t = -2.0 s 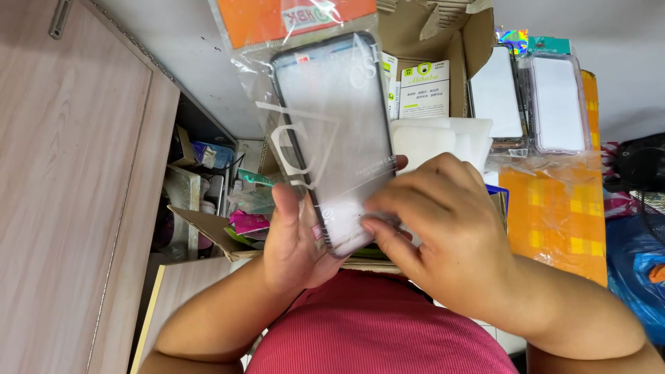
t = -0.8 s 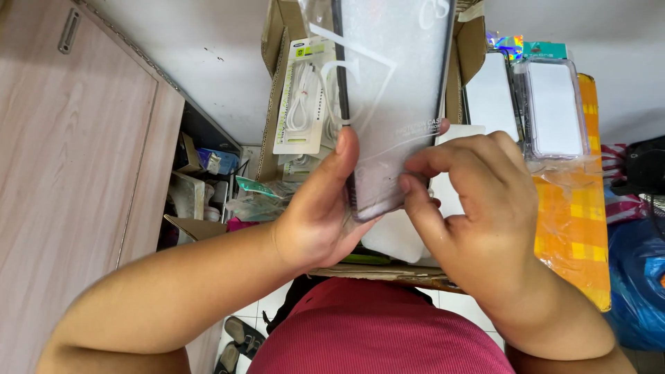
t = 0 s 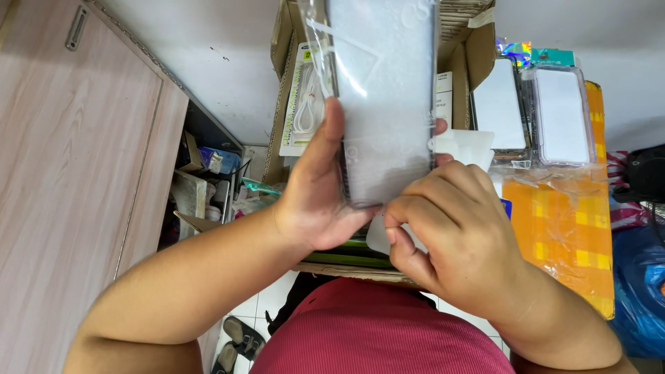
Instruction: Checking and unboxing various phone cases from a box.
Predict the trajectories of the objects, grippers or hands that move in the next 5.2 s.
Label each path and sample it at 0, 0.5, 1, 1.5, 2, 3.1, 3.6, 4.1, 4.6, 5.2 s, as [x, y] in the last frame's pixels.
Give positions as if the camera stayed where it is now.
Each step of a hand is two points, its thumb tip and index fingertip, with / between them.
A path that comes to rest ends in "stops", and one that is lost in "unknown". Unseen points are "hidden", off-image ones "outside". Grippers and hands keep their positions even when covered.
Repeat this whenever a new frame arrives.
black-rimmed translucent phone case: [382, 88] [367, 92] [366, 102] [365, 118] [355, 138] [361, 193] [365, 229] [364, 250] [372, 254] [372, 260]
clear plastic sleeve with orange header: [374, 73] [357, 76] [352, 71] [353, 66] [344, 75] [343, 75] [341, 80] [337, 81] [345, 87] [342, 87]
white foam insert sheet: [382, 92] [368, 96] [366, 106] [365, 122] [355, 142] [361, 199] [365, 233] [364, 253] [372, 257] [372, 263]
left hand: [322, 102]/[415, 109] [291, 93]/[415, 94] [280, 92]/[409, 95] [293, 93]/[408, 94] [285, 94]/[400, 89] [283, 102]/[371, 60] [286, 100]/[367, 55] [280, 104]/[363, 57] [290, 111]/[370, 61] [292, 109]/[372, 60]
right hand: [397, 227]/[400, 220] [387, 245]/[394, 232] [399, 220]/[397, 208] [387, 241]/[391, 232] [378, 259]/[379, 249] [380, 311]/[381, 298] [388, 334]/[394, 327] [397, 355]/[401, 347] outside/[404, 369] outside/[414, 373]

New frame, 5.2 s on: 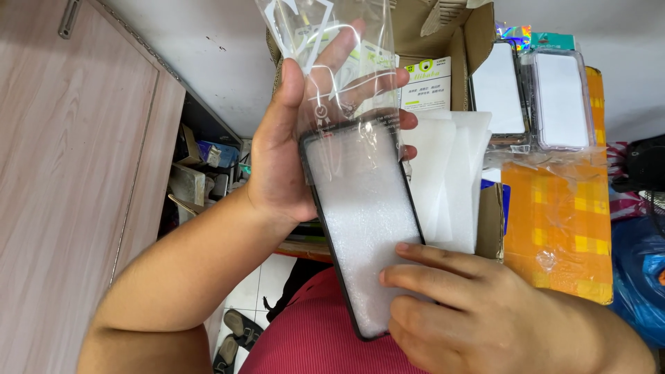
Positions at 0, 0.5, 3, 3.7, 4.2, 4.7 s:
black-rimmed translucent phone case: [366, 223] [372, 250] hidden [425, 157] [401, 74] [360, 50]
clear plastic sleeve with orange header: [329, 44] [332, 44] [328, 36] [318, 39] [307, 46] [293, 48]
white foam insert sheet: [366, 226] [372, 253] hidden [425, 160] [401, 77] [360, 53]
left hand: [279, 53]/[359, 24] [282, 49]/[358, 23] [283, 48]/[361, 34] [286, 78]/[360, 61] [286, 76]/[362, 64] [284, 83]/[368, 86]
right hand: [419, 349]/[409, 329] [438, 367]/[432, 348] unknown

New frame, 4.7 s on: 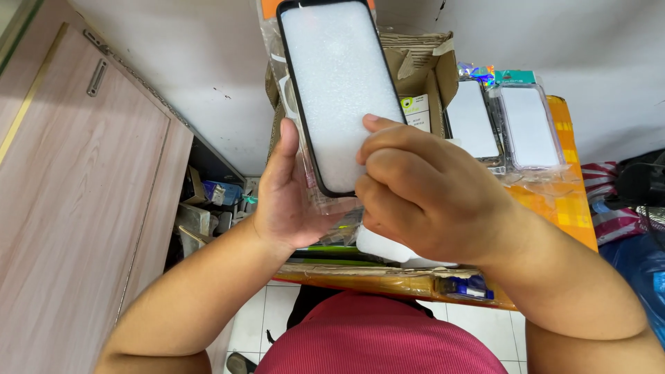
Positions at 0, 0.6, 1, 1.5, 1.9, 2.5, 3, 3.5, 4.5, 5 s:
black-rimmed translucent phone case: [343, 96] [327, 88] [335, 91] [346, 105] [357, 112] [369, 114] [367, 104] [357, 102] [351, 103] [324, 108]
clear plastic sleeve with orange header: [288, 91] [278, 88] [284, 86] [292, 92] [308, 96] [318, 95] [315, 90] [307, 83] [302, 88] [319, 98]
white foam insert sheet: [343, 98] [326, 90] [334, 93] [344, 108] [355, 114] [365, 124] [366, 164] [390, 193] [475, 283] [453, 149]
left hand: [281, 122]/[357, 120] [270, 119]/[363, 121] [284, 122]/[364, 137] [287, 136]/[374, 152] [306, 153]/[380, 156] [308, 148]/[387, 142] [304, 134]/[377, 153] [300, 128]/[385, 146] [294, 131]/[378, 135] [265, 131]/[361, 123]
right hand: [361, 200]/[366, 185] [343, 198]/[339, 188] [350, 212]/[347, 191] [366, 150]/[389, 30] [372, 153]/[408, 42] [421, 114]/[465, 106] [424, 195]/[449, 189] [441, 220]/[472, 220] [573, 264]/[614, 271] [521, 98]/[543, 78]

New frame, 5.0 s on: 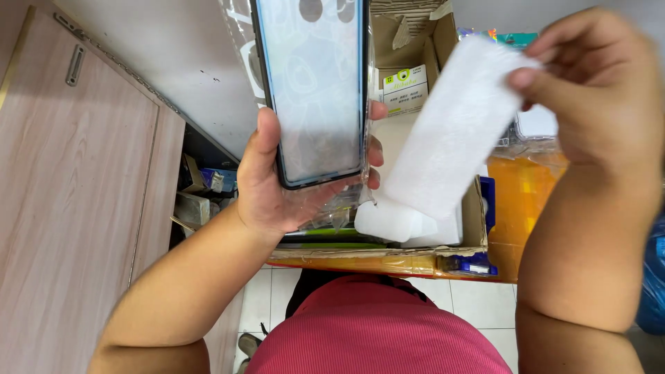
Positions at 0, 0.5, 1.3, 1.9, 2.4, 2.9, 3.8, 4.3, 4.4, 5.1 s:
black-rimmed translucent phone case: [317, 83] [331, 92] [398, 90] [481, 96] [626, 120] [580, 205] [516, 234] [518, 240] [521, 243] [536, 277]
clear plastic sleeve with orange header: [312, 73] [324, 88] [392, 83] [494, 92] [659, 116] [597, 197] [529, 226] [536, 231] [537, 231] [541, 296]
white foam insert sheet: [455, 127] [396, 184] [434, 188] stops
left hand: [254, 110]/[358, 100] [271, 113]/[370, 105] [324, 128]/[423, 124] [397, 111]/[420, 81] [599, 178]/[556, 140] [608, 216]/[576, 202] [534, 222]/[535, 222] [545, 222]/[521, 223] [555, 222]/[529, 224] [372, 185]/[392, 161]
right hand: [528, 70]/[552, 47] [408, 140]/[417, 122] [436, 99]/[443, 75] [513, 95]/[518, 75] [640, 137]/[644, 119] [607, 212]/[611, 204] [538, 239]/[550, 240] [537, 245]/[553, 198] [537, 245]/[556, 201] [484, 182]/[484, 162]

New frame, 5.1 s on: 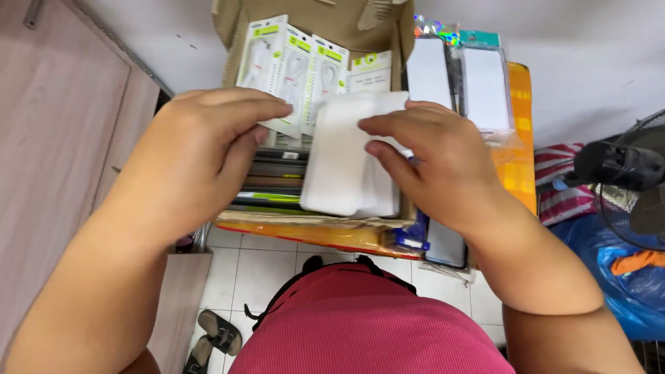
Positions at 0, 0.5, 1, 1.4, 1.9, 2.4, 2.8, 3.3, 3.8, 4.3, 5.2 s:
black phone case in teal-header package: [281, 156] [261, 144] [254, 122] [231, 53] [212, 24] [180, 44] [187, 43] [223, 62] [246, 70] [238, 65] [205, 53]
left hand: [259, 133]/[281, 113] [215, 144]/[232, 132] [224, 99]/[219, 95] [227, 78]/outside [281, 149]/[162, 29] [241, 151]/[202, 54] [189, 97]/[222, 63] [241, 138]/[246, 66] [251, 151]/[260, 69] [252, 156]/[245, 60] [239, 138]/[218, 62]
right hand: [370, 143]/[370, 123] [294, 146]/[287, 125] [291, 145]/[290, 123] [289, 111]/[298, 102] [246, 73]/[251, 56] [236, 131]/[221, 97] [257, 165]/[217, 145] [256, 186]/[238, 180] [261, 197]/[236, 193] [246, 188]/[245, 192] [259, 180]/[251, 172]

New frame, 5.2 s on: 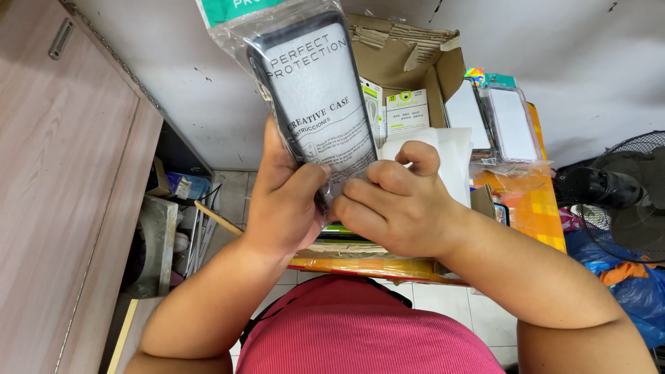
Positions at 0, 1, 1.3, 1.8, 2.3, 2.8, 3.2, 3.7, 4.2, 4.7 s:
black phone case in teal-header package: [310, 93] [278, 93] [268, 97] [269, 95] [290, 112] [257, 123] [273, 137] [280, 136] [296, 126] [312, 109]
left hand: [324, 171]/[307, 100] [313, 174]/[271, 102] [306, 179]/[268, 104] [312, 190]/[271, 120] [324, 216]/[299, 140] [315, 220]/[265, 140] [324, 229]/[288, 157] [330, 237]/[292, 162] [319, 227]/[303, 138] [305, 202]/[310, 118]
right hand: [348, 211]/[344, 204] [343, 212]/[355, 198] [344, 217]/[357, 207] [352, 200]/[361, 163] [349, 211]/[351, 202] [376, 180]/[384, 165] [362, 227]/[372, 167] [378, 183]/[345, 199] [364, 209]/[364, 198] [374, 216]/[370, 202]

